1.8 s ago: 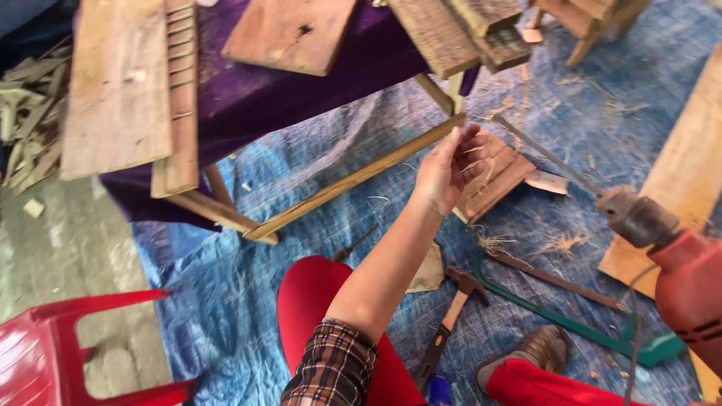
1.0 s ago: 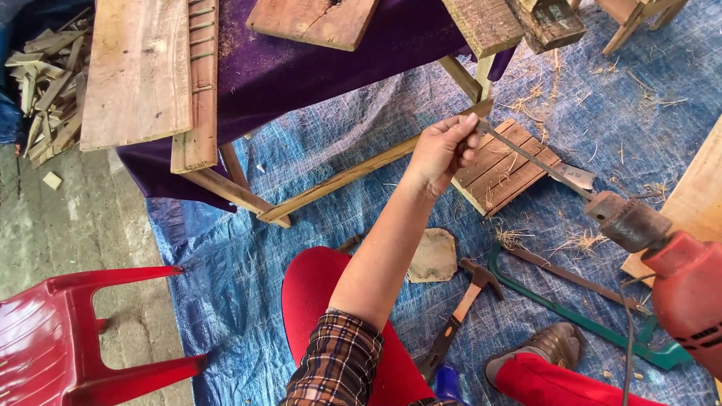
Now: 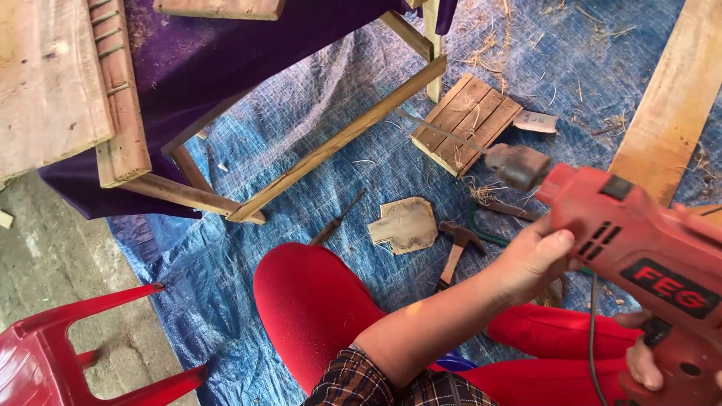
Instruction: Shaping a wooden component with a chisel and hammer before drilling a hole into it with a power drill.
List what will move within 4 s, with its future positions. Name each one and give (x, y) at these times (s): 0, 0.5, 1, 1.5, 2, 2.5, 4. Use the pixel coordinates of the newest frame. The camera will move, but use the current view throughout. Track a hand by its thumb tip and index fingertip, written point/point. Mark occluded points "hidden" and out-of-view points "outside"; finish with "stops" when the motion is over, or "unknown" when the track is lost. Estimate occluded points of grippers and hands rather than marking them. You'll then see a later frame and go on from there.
red power drill: (643, 246) (584, 233) (557, 216) (546, 207) (603, 205) (600, 211) (606, 210)
left hand: (571, 238)/(595, 211) (514, 210)/(538, 197) (467, 192)/(506, 170) (447, 191)/(498, 166) (507, 182)/(527, 173) (507, 187)/(531, 176) (524, 193)/(543, 183)
right hand: (699, 331)/(619, 318) (635, 327)/(590, 288) (608, 286)/(578, 269) (606, 274)/(575, 259) (648, 278)/(581, 256) (652, 283)/(594, 252) (667, 282)/(631, 252)

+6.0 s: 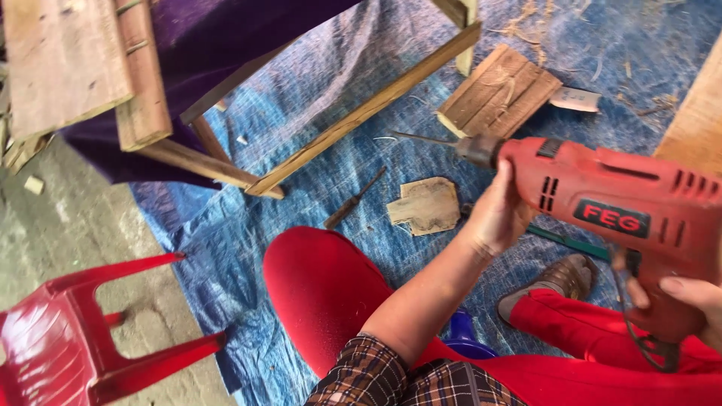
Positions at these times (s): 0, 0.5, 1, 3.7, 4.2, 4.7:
red power drill: (604, 194) (589, 204) (582, 207) (544, 192) (540, 202) (546, 202)
left hand: (509, 159)/(543, 150) (510, 173)/(555, 163) (498, 172)/(551, 162) (493, 161)/(514, 159) (484, 164)/(521, 157) (480, 156)/(520, 157)

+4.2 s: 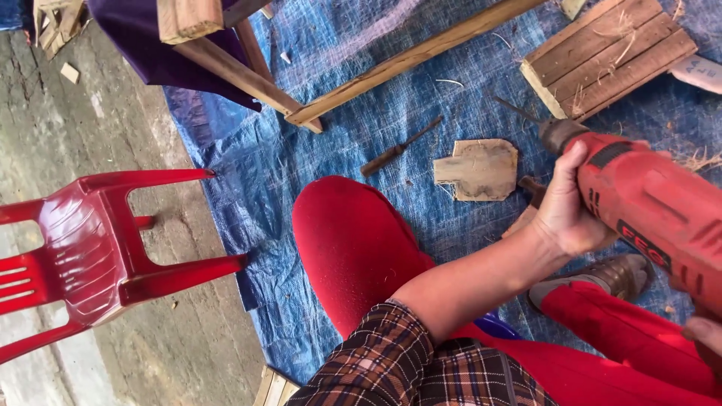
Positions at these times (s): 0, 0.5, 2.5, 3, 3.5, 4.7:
red power drill: (649, 209) (650, 208) hidden hidden hidden (639, 191)
left hand: (585, 145)/(642, 147) (583, 135)/(640, 146) (471, 197)/(442, 186) (466, 204)/(438, 182) (573, 155)/(631, 171) (544, 126)/(607, 138)

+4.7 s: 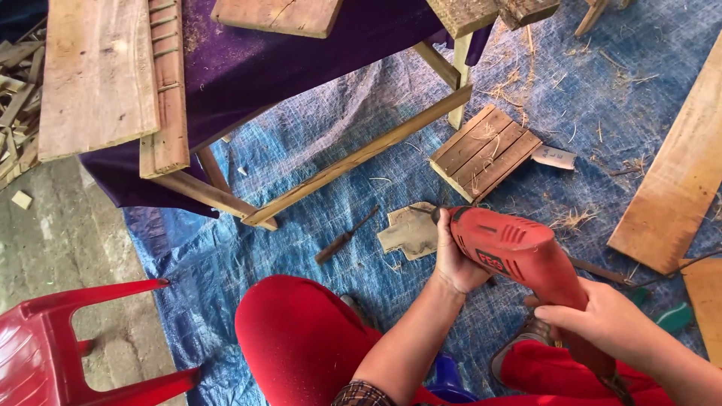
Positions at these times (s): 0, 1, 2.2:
red power drill: (513, 250) (535, 245) (535, 243)
left hand: (443, 211)/(486, 215) (468, 208)/(503, 214) (471, 206)/(502, 215)
right hand: (540, 311)/(536, 307) (600, 322)/(574, 305) (600, 318)/(580, 300)

